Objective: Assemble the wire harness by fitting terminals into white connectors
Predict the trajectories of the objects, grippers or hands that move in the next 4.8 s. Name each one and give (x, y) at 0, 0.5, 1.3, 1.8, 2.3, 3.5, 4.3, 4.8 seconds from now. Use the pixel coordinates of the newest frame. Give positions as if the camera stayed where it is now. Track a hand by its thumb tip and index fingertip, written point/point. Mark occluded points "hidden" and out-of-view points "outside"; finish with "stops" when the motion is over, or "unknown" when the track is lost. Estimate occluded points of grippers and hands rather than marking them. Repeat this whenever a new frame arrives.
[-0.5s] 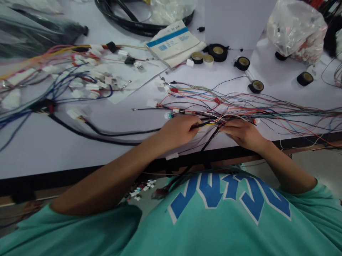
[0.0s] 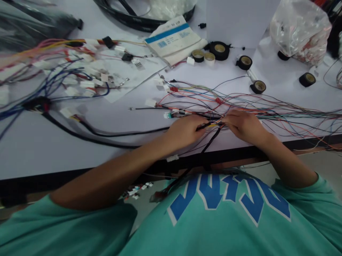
left hand: (204, 128)/(209, 124) (204, 125)/(205, 129) (207, 130)/(208, 133) (209, 128)/(211, 133) (207, 126)/(207, 129) (209, 131)/(213, 140) (213, 129)/(218, 118) (214, 121)/(218, 119)
right hand: (226, 122)/(220, 124) (222, 129)/(216, 126) (220, 126)/(223, 135) (219, 126)/(220, 130) (220, 129)/(217, 131) (217, 126)/(219, 131) (219, 120)/(219, 127) (218, 118)/(221, 125)

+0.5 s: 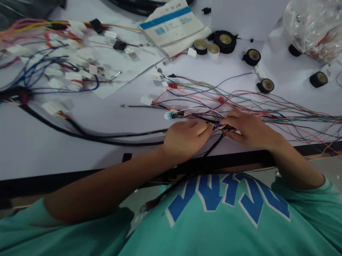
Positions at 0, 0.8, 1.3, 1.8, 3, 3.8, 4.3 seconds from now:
left hand: (206, 127)/(207, 130) (209, 132)/(209, 134) (212, 130)/(213, 135) (210, 128)/(208, 131) (212, 133)/(215, 143) (215, 132)/(221, 119) (217, 124)/(221, 120)
right hand: (225, 132)/(219, 127) (223, 129)/(226, 137) (222, 128)/(222, 132) (222, 131)/(220, 133) (220, 128)/(221, 133) (222, 122)/(221, 129) (222, 120)/(224, 128)

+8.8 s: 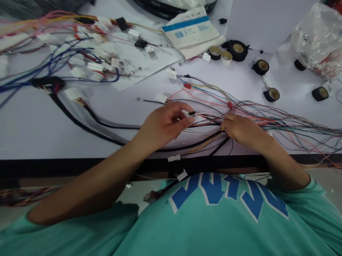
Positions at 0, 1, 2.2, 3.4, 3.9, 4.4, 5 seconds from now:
left hand: (194, 118)/(193, 114) (195, 135)/(199, 121) (188, 125)/(190, 121) (184, 144)/(188, 152) (186, 139)/(187, 143) unknown
right hand: (225, 128)/(223, 129) (233, 123)/(230, 124) (240, 118)/(233, 120) (221, 127)/(220, 131) (232, 129)/(231, 129) (228, 125)/(223, 131) (228, 128)/(229, 131)

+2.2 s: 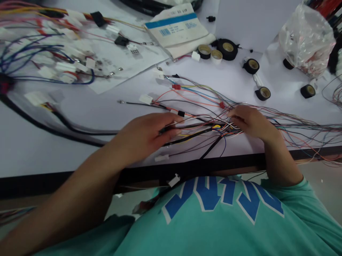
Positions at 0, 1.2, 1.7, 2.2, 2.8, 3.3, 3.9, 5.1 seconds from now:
left hand: (179, 128)/(181, 123) (175, 148)/(181, 156) (177, 143)/(179, 146) unknown
right hand: (233, 118)/(226, 120) (215, 127)/(214, 132) (226, 129)/(224, 130) (222, 125)/(217, 131) (221, 129)/(223, 131) (227, 127)/(232, 124) (244, 95)/(245, 105) (221, 113)/(214, 113)

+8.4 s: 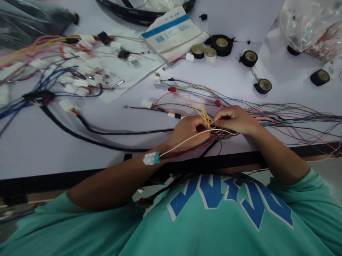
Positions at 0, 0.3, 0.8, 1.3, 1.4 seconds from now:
left hand: (210, 130)/(207, 134) (213, 128)/(209, 129) (215, 125)/(210, 127) (214, 116)/(209, 124) (214, 114)/(209, 122)
right hand: (214, 124)/(214, 127) (218, 121)/(216, 123) (215, 120)/(210, 119) (215, 114)/(218, 113) (213, 115)/(218, 115)

